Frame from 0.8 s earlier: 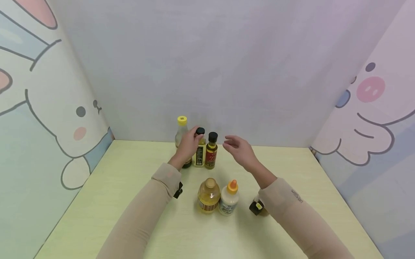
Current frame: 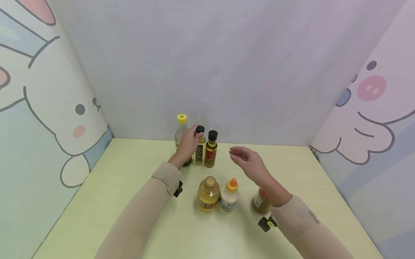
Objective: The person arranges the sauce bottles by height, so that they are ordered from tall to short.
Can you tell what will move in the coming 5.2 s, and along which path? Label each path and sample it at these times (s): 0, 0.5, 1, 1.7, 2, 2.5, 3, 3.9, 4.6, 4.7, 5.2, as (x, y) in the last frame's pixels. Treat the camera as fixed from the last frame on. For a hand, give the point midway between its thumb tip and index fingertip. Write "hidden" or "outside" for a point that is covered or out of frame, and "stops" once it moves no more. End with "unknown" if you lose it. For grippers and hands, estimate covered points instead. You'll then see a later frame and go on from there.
left hand: (202, 130) (202, 130) (202, 131) (203, 131) (202, 130) (201, 128) (200, 127) (200, 132) (199, 142) (199, 145) (202, 158)
right hand: (231, 154) (235, 163) (238, 176) (234, 187) stops

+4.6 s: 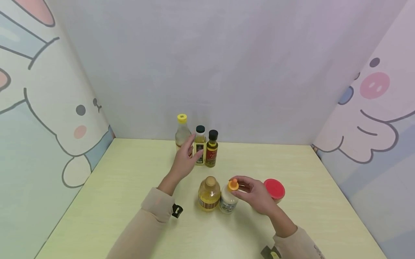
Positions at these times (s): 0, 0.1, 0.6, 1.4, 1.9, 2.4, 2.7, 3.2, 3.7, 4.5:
white squeeze bottle with orange nozzle: (229, 197) (229, 197) (229, 198) (229, 197) (228, 197) (228, 197) (229, 196) (230, 187) (231, 178) (229, 166)
left hand: (199, 142) (199, 145) (203, 158) (209, 177) (212, 183) stops
right hand: (232, 189) (232, 189) (232, 189) (231, 189) (232, 189) (232, 189) (232, 187) (234, 178) (234, 168) (232, 155)

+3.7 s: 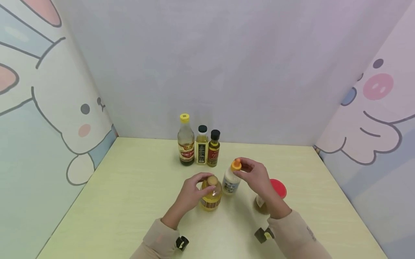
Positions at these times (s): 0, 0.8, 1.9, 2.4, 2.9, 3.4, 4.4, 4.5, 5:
white squeeze bottle with orange nozzle: (232, 178) (230, 166) (228, 155) stops
right hand: (236, 168) (234, 155) (231, 143) (228, 142) (228, 141) (228, 141) (229, 142) (230, 142) (235, 144)

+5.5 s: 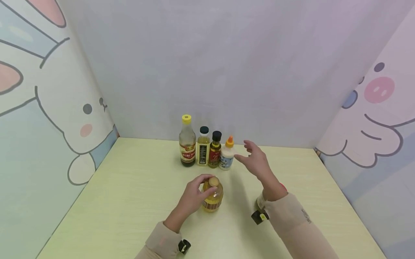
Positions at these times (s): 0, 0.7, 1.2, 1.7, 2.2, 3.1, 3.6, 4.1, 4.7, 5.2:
round oil bottle with gold cap: (212, 195) (212, 195) (212, 195) (212, 195) (212, 195) (212, 194) (212, 195) (214, 193) (219, 190) (226, 183)
left hand: (216, 184) (216, 184) (216, 184) (216, 184) (216, 184) (216, 184) (216, 183) (218, 182) (224, 177) (231, 170)
right hand: (241, 149) (250, 159) (258, 168) (268, 178) (275, 187) (278, 193) stops

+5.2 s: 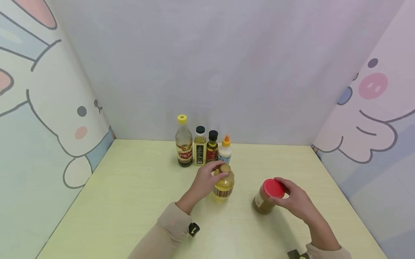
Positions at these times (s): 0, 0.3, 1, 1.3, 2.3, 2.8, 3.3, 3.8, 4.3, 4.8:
round oil bottle with gold cap: (223, 183) (228, 179) (238, 170) (239, 167) (243, 156) stops
brown sauce jar with red lid: (268, 196) (269, 197) (268, 197) (268, 197) (268, 197) (268, 197) (268, 198) (268, 197) (270, 196) (269, 183)
left hand: (228, 170) (234, 165) (245, 156) (246, 153) (250, 142) (250, 142) (249, 143) stops
right hand: (273, 191) (274, 192) (274, 192) (274, 191) (274, 192) (274, 192) (274, 192) (273, 192) (275, 189) (274, 174)

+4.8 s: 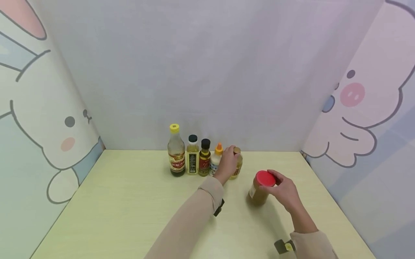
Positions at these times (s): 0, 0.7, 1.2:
brown sauce jar with red lid: (261, 189) (256, 170) (254, 165)
right hand: (266, 180) (261, 161) (259, 157)

